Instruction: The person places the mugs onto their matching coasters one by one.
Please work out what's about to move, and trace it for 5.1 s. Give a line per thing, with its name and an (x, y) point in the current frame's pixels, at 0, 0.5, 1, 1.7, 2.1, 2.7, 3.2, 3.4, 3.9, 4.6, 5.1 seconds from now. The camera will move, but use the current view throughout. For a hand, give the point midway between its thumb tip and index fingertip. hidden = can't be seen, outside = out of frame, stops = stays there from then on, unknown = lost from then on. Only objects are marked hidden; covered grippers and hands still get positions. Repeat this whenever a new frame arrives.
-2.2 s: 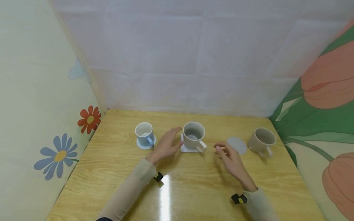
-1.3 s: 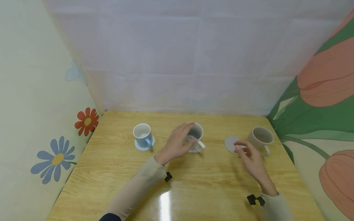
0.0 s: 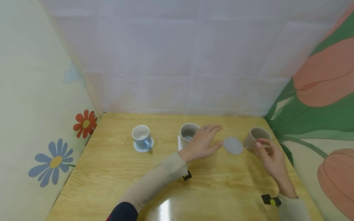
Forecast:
left hand: (226, 136) (233, 139) (237, 143) (237, 144) (238, 145) (234, 144) stops
right hand: (262, 143) (269, 142) (274, 145) (272, 147) (272, 149) (269, 151) stops

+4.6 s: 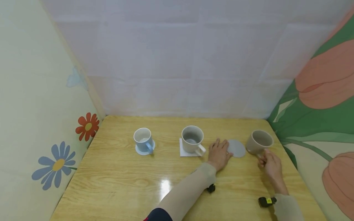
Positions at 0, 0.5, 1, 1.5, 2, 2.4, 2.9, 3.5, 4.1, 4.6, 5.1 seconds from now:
taupe ceramic mug: (259, 142) (259, 142) (257, 141) (255, 141) (251, 140) (250, 139) (246, 139) (243, 139) stops
right hand: (270, 156) (270, 155) (269, 155) (268, 155) (264, 153) (263, 153) (258, 152) (256, 153) (254, 153) stops

